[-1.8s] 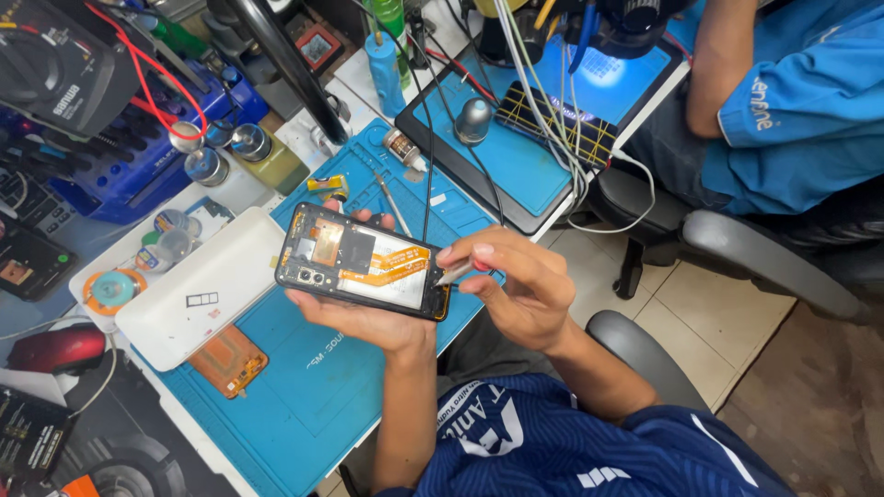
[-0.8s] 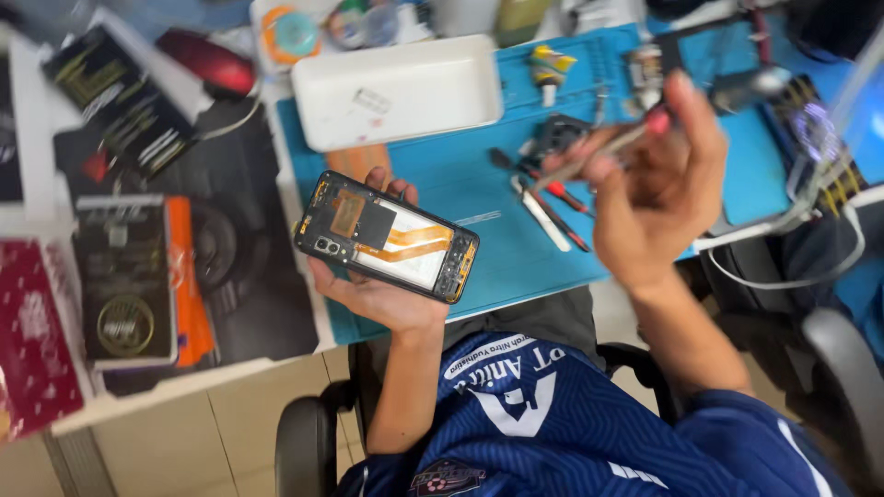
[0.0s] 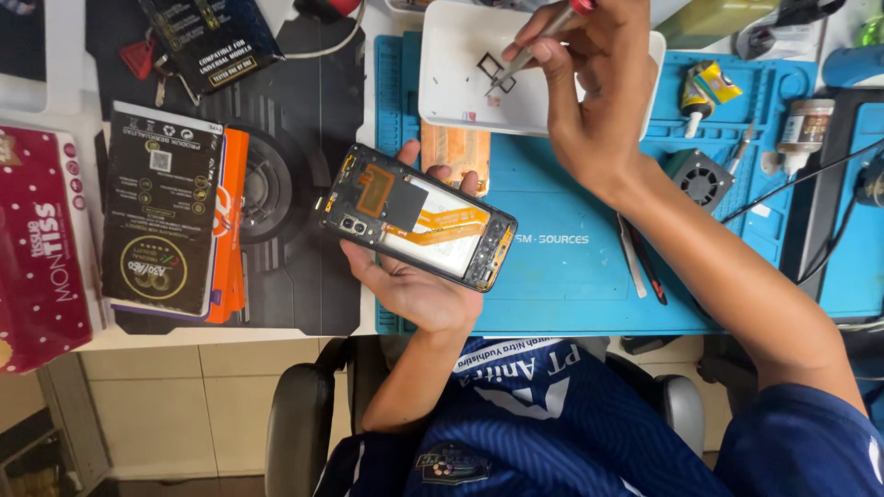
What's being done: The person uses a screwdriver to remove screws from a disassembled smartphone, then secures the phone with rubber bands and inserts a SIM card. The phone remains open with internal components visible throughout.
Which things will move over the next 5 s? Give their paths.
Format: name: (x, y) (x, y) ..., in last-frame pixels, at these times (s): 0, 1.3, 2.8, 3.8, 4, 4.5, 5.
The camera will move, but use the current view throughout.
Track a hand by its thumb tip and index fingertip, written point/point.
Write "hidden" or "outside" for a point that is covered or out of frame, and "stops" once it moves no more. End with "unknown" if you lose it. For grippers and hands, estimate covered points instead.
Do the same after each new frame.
opened black smartphone: (418, 218) (461, 202) (535, 206) (534, 199) (529, 204) (477, 186) (447, 176)
silver screwdriver with red cap: (536, 46) (712, 174) (749, 322) (720, 367) (693, 351) (646, 324) (619, 255)
left hand: (337, 245)/(376, 159) (360, 251)/(441, 150) (428, 256)/(529, 162) (448, 250)/(526, 161) (441, 245)/(512, 155) (392, 233)/(456, 133) (371, 220)/(425, 128)
right hand: (541, 39)/(573, 5) (685, 197)/(837, 116) (711, 317)/outside (700, 401)/(822, 412) (688, 368)/(789, 366) (649, 347)/(736, 325) (643, 235)/(713, 214)

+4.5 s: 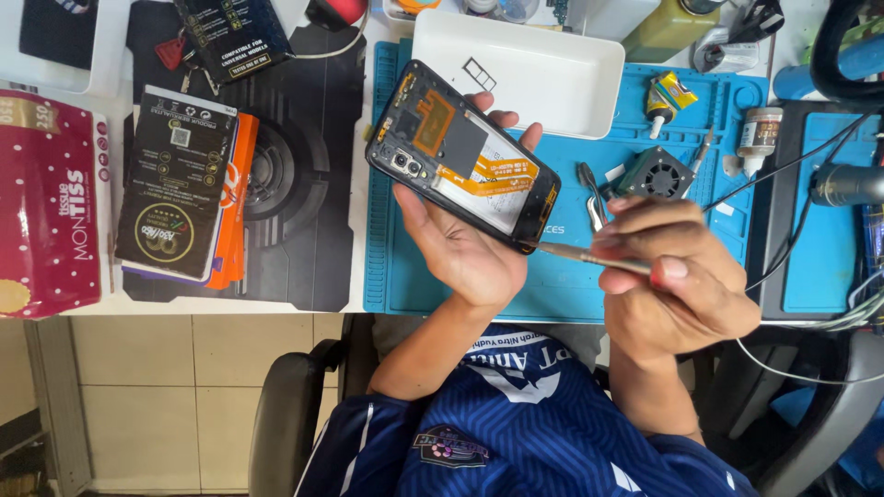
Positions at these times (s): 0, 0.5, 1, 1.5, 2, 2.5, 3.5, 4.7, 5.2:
opened black smartphone: (464, 156) (438, 152) (368, 167) (372, 165) (373, 167) (414, 165) (477, 202) (478, 201) (470, 176)
silver screwdriver with red cap: (599, 260) (580, 210) (567, 32) (475, 35) (469, 34) (573, 44) (654, 106) (658, 117) (669, 157)
left hand: (388, 193)/(448, 110) (370, 186)/(422, 109) (296, 196)/(339, 119) (304, 192)/(346, 118) (304, 193)/(345, 119) (328, 169)/(414, 98) (386, 187)/(492, 144) (387, 187)/(489, 141) (378, 172)/(481, 115)
right hand: (604, 284)/(667, 248) (602, 198)/(651, 166) (585, 17)/outside (488, 29)/(507, 6) (481, 28)/outside (583, 29)/outside (672, 93)/(738, 57) (672, 108)/(749, 76) (676, 148)/(750, 118)

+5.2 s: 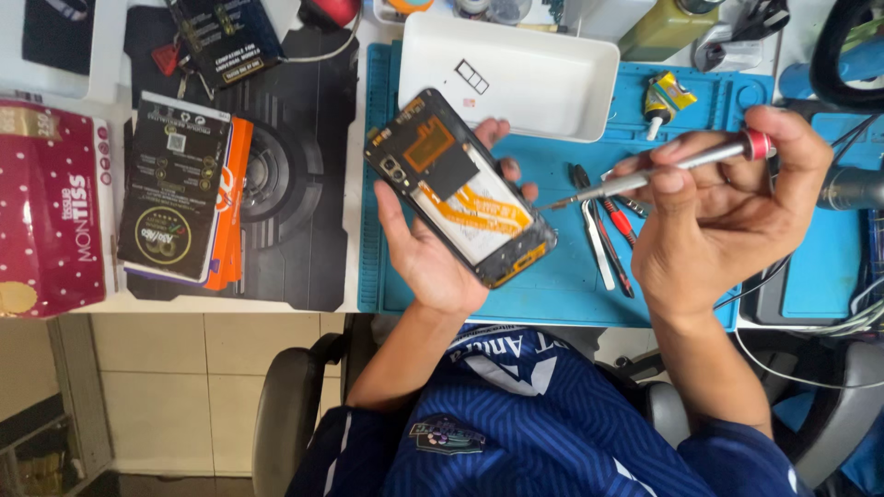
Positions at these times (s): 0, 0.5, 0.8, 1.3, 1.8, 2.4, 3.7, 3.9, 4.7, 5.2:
opened black smartphone: (461, 188) (445, 167) (446, 168) (447, 169) (443, 168) (452, 174) (501, 203) stops
silver screwdriver with red cap: (660, 171) (643, 220) (641, 223) (644, 226) (628, 269) (604, 279) (697, 201) (700, 196) (709, 200) (667, 219)
left hand: (370, 184)/(471, 127) (347, 195)/(435, 107) (349, 195)/(440, 107) (350, 198)/(437, 109) (351, 204)/(432, 110) (368, 211)/(441, 115) (408, 177)/(552, 161) stops
right hand: (667, 162)/(743, 133) (654, 207)/(726, 181) (648, 210)/(721, 186) (651, 208)/(730, 194) (626, 264)/(727, 270) (615, 277)/(637, 274) (758, 222)/(867, 216) (760, 215)/(869, 203) (761, 226)/(878, 216) (696, 248)/(779, 261)

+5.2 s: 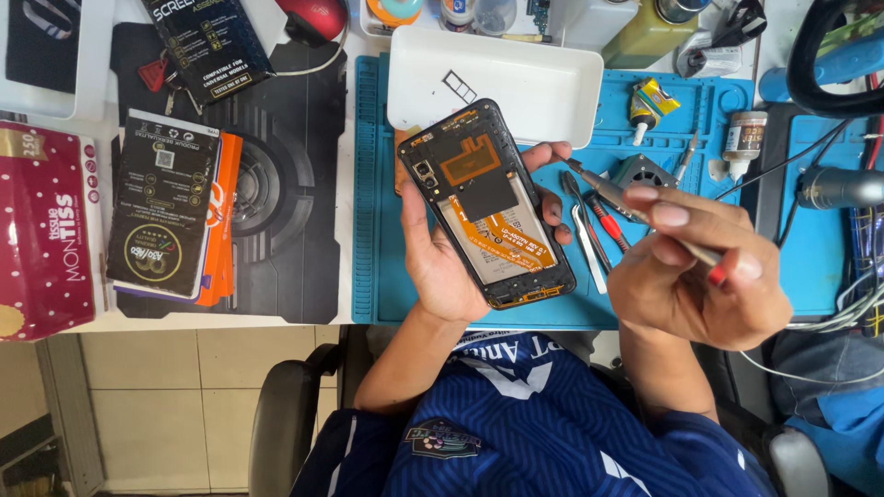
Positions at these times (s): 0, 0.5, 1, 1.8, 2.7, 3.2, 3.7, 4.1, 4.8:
opened black smartphone: (485, 204) (487, 205) (492, 207) (496, 208) (493, 207) (488, 197) (461, 177) stops
silver screwdriver with red cap: (646, 218) (666, 203) (670, 204) (683, 203) (682, 199) (693, 215) (696, 241) stops
left hand: (395, 182)/(537, 160) (398, 182)/(537, 160) (399, 178)/(543, 155) (405, 179)/(542, 152) (404, 181)/(515, 138) (397, 176)/(524, 143) (360, 182)/(477, 110) stops
right hand: (676, 245)/(755, 256) (718, 226)/(813, 214) (716, 234)/(809, 227) (730, 234)/(836, 231) (730, 225)/(842, 217) (744, 236)/(862, 224) (701, 232)/(832, 237) stops

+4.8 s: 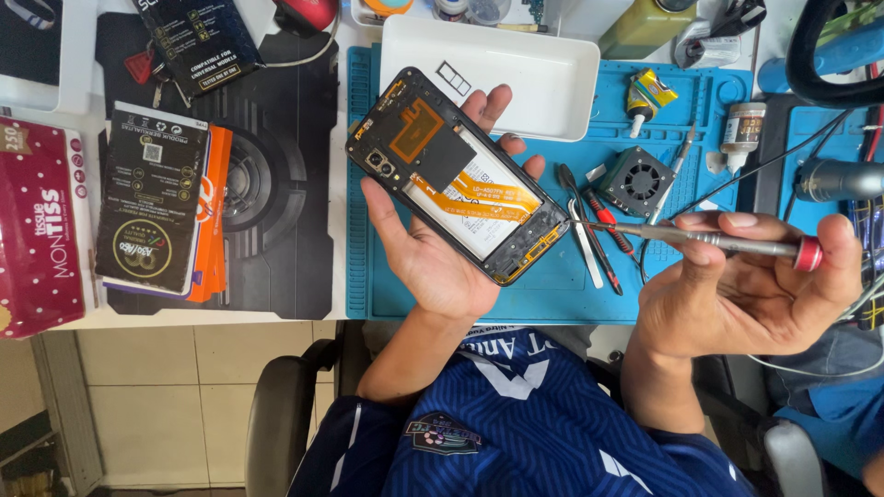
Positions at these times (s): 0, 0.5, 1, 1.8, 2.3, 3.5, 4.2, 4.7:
opened black smartphone: (459, 177) (461, 176) (461, 176) (463, 175) (456, 191) (429, 222) (356, 188) (354, 176)
silver screwdriver with red cap: (695, 240) (694, 246) (691, 249) (680, 260) (645, 285) (573, 273) (472, 56) (450, 61)
left hand: (354, 181)/(471, 109) (358, 184)/(471, 110) (358, 184)/(468, 108) (360, 188)/(479, 114) (359, 228)/(480, 141) (342, 248)/(438, 159) (290, 215)/(343, 129) (293, 192)/(352, 122)
right hand: (706, 224)/(840, 235) (701, 242)/(840, 249) (694, 253)/(837, 255) (685, 257)/(824, 270) (607, 299)/(698, 307) (579, 297)/(611, 284) (488, 45)/(496, 15) (461, 59)/(465, 36)

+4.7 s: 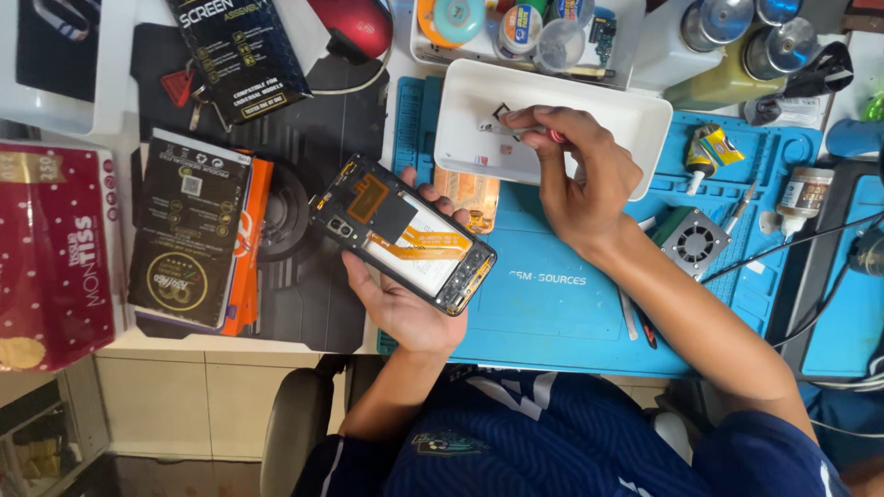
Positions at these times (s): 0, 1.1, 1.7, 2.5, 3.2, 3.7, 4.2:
opened black smartphone: (403, 235) (477, 244) (529, 261) (537, 258) (553, 302) stops
silver screwdriver with red cap: (524, 131) (659, 299) (679, 333) (676, 330) (751, 323) (768, 345) (769, 374)
left hand: (339, 249)/(405, 176) (387, 271)/(496, 182) (434, 279)/(559, 201) (446, 254)/(570, 205) (638, 360)/(623, 259) (637, 351)/(624, 265) (634, 360)/(622, 263)
right hand: (534, 126)/(548, 113) (661, 308)/(745, 255) (686, 340)/(759, 283) (680, 331)/(762, 289) (787, 328)/(879, 320) (796, 356)/outside (790, 395)/outside

